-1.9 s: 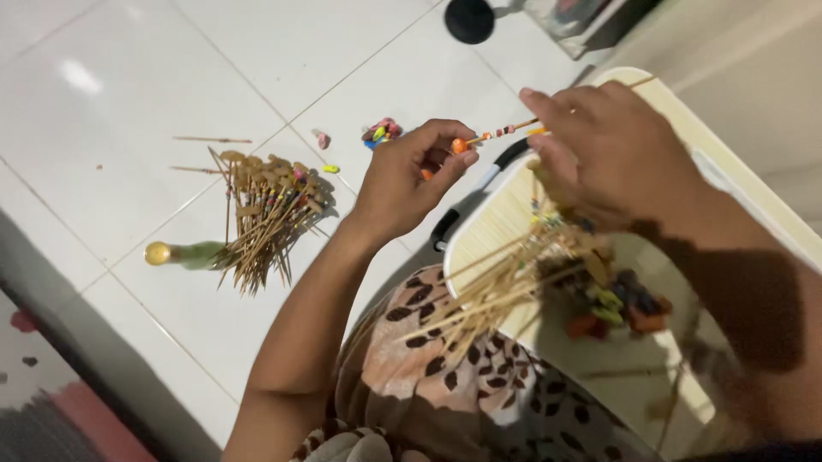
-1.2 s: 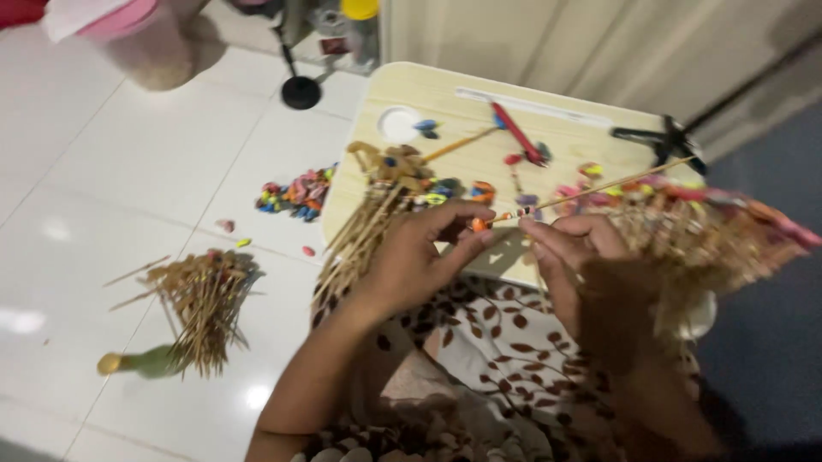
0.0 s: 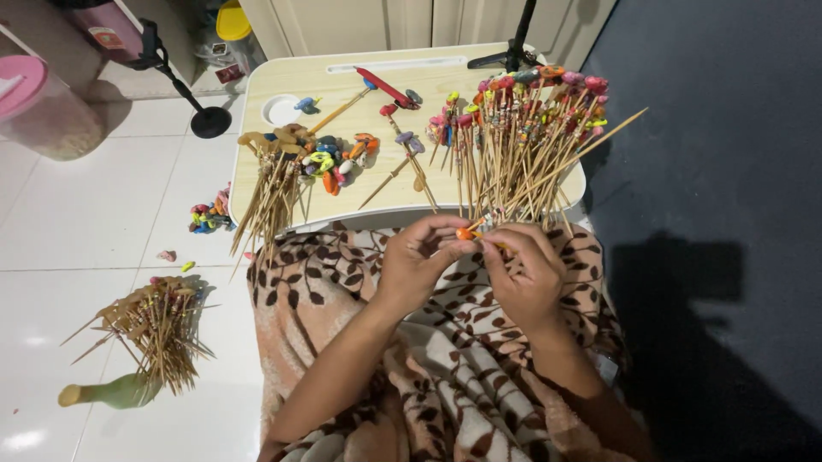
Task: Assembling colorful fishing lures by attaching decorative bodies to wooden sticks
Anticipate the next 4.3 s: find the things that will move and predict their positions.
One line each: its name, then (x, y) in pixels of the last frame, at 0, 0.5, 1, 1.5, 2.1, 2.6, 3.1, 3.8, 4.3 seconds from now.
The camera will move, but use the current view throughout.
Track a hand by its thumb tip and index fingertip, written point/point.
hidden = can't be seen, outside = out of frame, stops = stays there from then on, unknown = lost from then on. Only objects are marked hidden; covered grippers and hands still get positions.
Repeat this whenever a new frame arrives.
beaded wooden stick: (557, 171) (548, 184) (563, 209) (565, 237) (563, 245) (473, 293) (473, 259) (483, 224) (489, 222)
orange lure body: (464, 234) (461, 241) (458, 242) (461, 237) (459, 246) (450, 265) (424, 190) (422, 159) (422, 173)
short yellow pencil-like tool: (488, 240) (479, 245) (471, 243) (491, 249) (474, 251) (458, 268) (437, 198) (442, 174) (444, 189)
left hand: (475, 248)/(467, 220) (469, 253)/(464, 229) (468, 252)/(465, 225) (465, 249)/(468, 221) (463, 258)/(468, 238) (448, 275)/(460, 259) (420, 196)/(432, 181) (420, 162)/(432, 151) (420, 183)/(426, 164)
right hand: (483, 235)/(484, 235) (478, 242)/(476, 239) (479, 246)/(477, 242) (477, 244)/(483, 244) (482, 252)/(480, 256) (478, 263)/(476, 274) (450, 204)/(446, 210) (446, 177)/(450, 179) (449, 192)/(450, 186)

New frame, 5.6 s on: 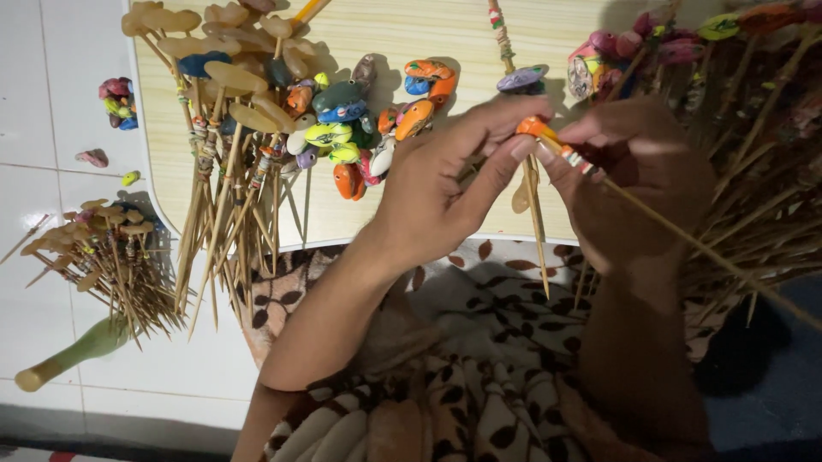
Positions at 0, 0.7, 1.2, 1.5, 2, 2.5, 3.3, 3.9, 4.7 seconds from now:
beaded wooden stick: (681, 234) (605, 315) (600, 313) (636, 276) (646, 264) (670, 272) (681, 237) (612, 313) (498, 249)
orange lure body: (530, 127) (535, 158) (534, 164) (527, 136) (524, 132) (530, 137) (534, 129) (535, 175) (537, 231)
short yellow pencil-like tool: (552, 137) (563, 144) (570, 144) (574, 144) (578, 142) (558, 143) (564, 131) (619, 158) (560, 202)
left hand: (524, 149)/(537, 103) (538, 174)/(567, 130) (532, 172)/(556, 137) (536, 152)/(540, 92) (536, 151)/(537, 102) (536, 151)/(542, 123) (548, 157)/(548, 104) (545, 171)/(581, 135) (526, 246)/(542, 211)
right hand: (542, 148)/(580, 138) (559, 152)/(569, 143) (555, 142)/(556, 132) (573, 177)/(559, 134) (568, 162)/(568, 121) (581, 181)/(550, 140) (539, 138)/(577, 122) (572, 146)/(594, 130) (577, 190)/(563, 203)

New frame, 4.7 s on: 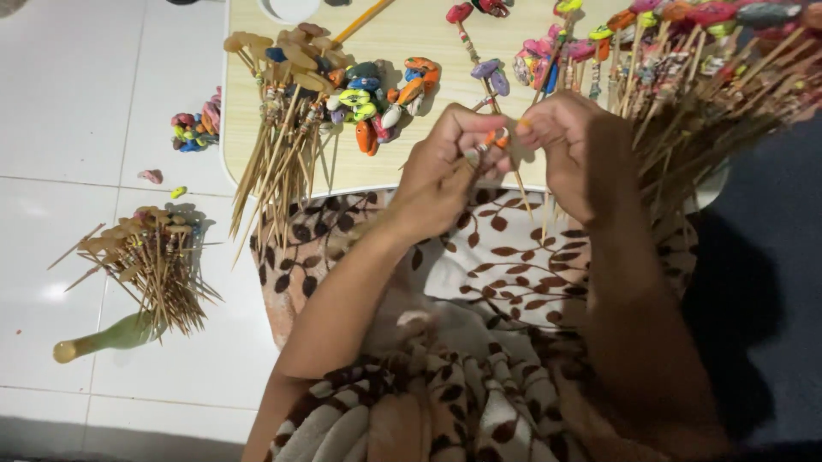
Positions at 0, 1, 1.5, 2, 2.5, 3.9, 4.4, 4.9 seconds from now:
beaded wooden stick: (473, 157) (568, 173) (510, 165) (467, 116) (509, 179) hidden hidden hidden
orange lure body: (501, 139) hidden hidden hidden (526, 171) (575, 155) (553, 178) (557, 214)
short yellow pencil-like tool: (523, 128) (501, 143) (493, 148) (531, 154) (581, 162) (623, 152) (598, 179) (596, 211)
left hand: (494, 151)/(504, 122) (485, 130)/(481, 118) (479, 124)/(480, 121) (465, 133)/(451, 137) (531, 209)/(530, 177) (293, 45)/(282, 30) (549, 200)/(543, 176) (554, 235)/(544, 217)
right hand: (533, 115)/(526, 131) (489, 133)/(491, 126) (481, 132)/(493, 138) (472, 141)/(491, 87) (531, 176)/(523, 155) (575, 163)/(578, 144) (550, 175)/(559, 159) (546, 220)/(549, 207)

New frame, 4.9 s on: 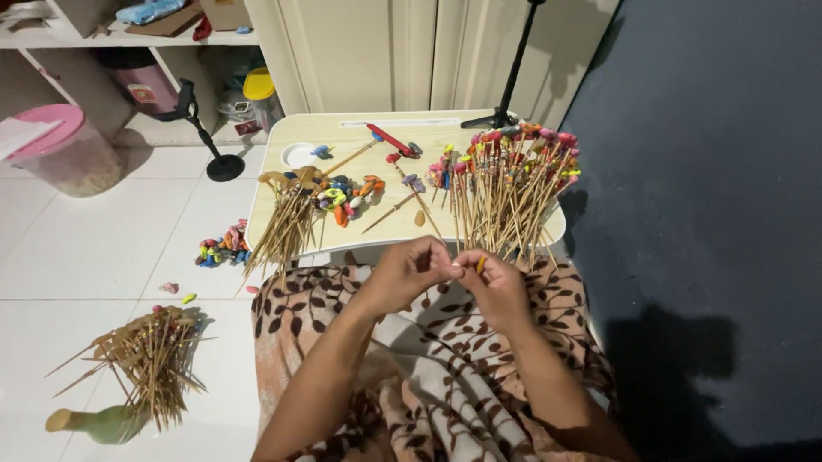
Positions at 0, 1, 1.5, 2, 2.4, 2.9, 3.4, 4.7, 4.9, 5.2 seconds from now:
orange lure body: (456, 266) (463, 254) (459, 246) (452, 245) (457, 245) (458, 244) (447, 243) (424, 221) (429, 223) (407, 216)
short yellow pencil-like tool: (482, 264) (494, 256) (508, 256) (492, 257) (500, 253) (498, 257) (488, 257) (462, 234) (469, 233) (469, 225)
left hand: (454, 276)/(446, 265) (448, 260)/(451, 253) (452, 250)/(452, 249) (448, 247)/(448, 238) (454, 252)/(457, 242) (457, 251)/(458, 240) (449, 254)/(445, 239) (422, 230)/(415, 218) (429, 235)/(424, 218) (404, 218)/(409, 208)
right hand: (453, 273)/(453, 265) (447, 272)/(463, 241) (462, 253)/(467, 243) (451, 252)/(452, 240) (461, 247)/(461, 243) (458, 246)/(458, 238) (455, 249)/(453, 237) (433, 228)/(431, 213) (441, 224)/(437, 215) (448, 222)/(447, 205)

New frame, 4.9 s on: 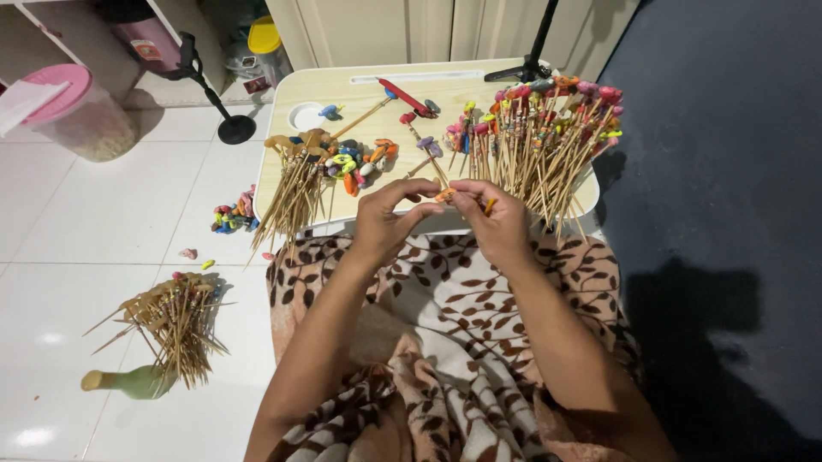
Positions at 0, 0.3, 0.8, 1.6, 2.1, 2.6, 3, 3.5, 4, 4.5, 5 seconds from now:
orange lure body: (444, 195) (421, 186) hidden hidden hidden hidden hidden hidden hidden hidden hidden
short yellow pencil-like tool: (489, 205) (490, 196) (463, 210) (474, 209) (516, 194) (485, 205) (455, 215) (452, 219) (477, 226) (466, 227) (460, 220)
wooden stick with purple lure body: (441, 173) (441, 173) (441, 173) (456, 179) (462, 186) (500, 166) (501, 176) (505, 175) (536, 208) (546, 242) (542, 227)
left hand: (445, 208)/(439, 190) (418, 188)/(422, 177) (365, 171)/(362, 167) (404, 203)/(406, 196) (410, 184)/(411, 158) (444, 212)/(439, 193) (451, 229)/(445, 205) (454, 230)/(445, 209) (453, 226)/(449, 205) (457, 231)/(460, 207) (449, 227)/(453, 206)
right hand: (458, 196)/(453, 186) (466, 193)/(465, 173) (456, 220)/(461, 206) (469, 207)/(470, 199) (513, 185)/(503, 184) (488, 207)/(479, 191) (461, 219)/(463, 218) (463, 222)/(457, 221) (463, 226)/(462, 220) (475, 225)/(470, 223) (466, 223)/(466, 225)

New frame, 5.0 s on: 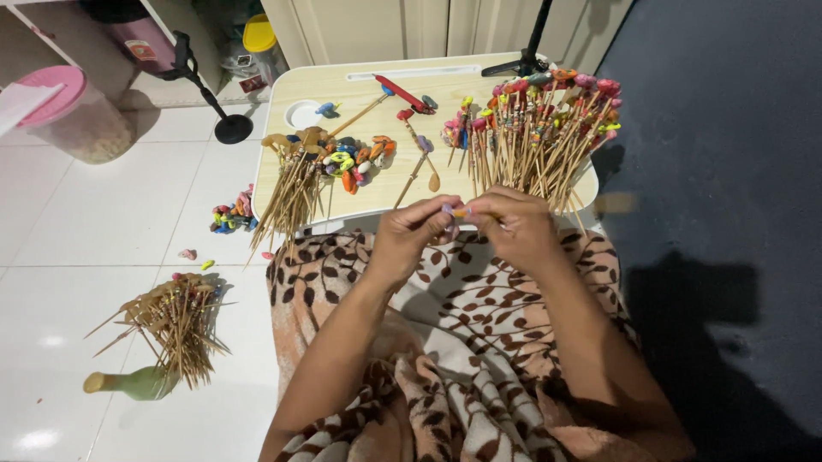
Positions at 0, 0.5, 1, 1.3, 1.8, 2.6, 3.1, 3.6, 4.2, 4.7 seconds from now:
short yellow pencil-like tool: (459, 212) (448, 215) (464, 219) hidden hidden hidden hidden hidden (453, 233) (460, 234)
wooden stick with purple lure body: (539, 205) (457, 225) (461, 228) (533, 233) (528, 250) (522, 257) (474, 282) (440, 207) (495, 270) (449, 217)
left hand: (448, 219)/(452, 198) (440, 216)/(449, 201) (450, 224)/(453, 209) (452, 217)/(449, 207) (452, 211)/(461, 197) (459, 220)/(460, 194) (455, 233)/(456, 213) (441, 213)/(437, 198) (454, 224)/(439, 212) (449, 217)/(443, 220)
right hand: (465, 215)/(465, 216) (465, 210)/(468, 215) (472, 225)/(473, 223) (466, 226)/(461, 224) (461, 212)/(458, 226) (457, 216)/(462, 204) (462, 210)/(460, 215) (444, 232)/(445, 200) (449, 233)/(448, 205) (443, 225)/(458, 230)

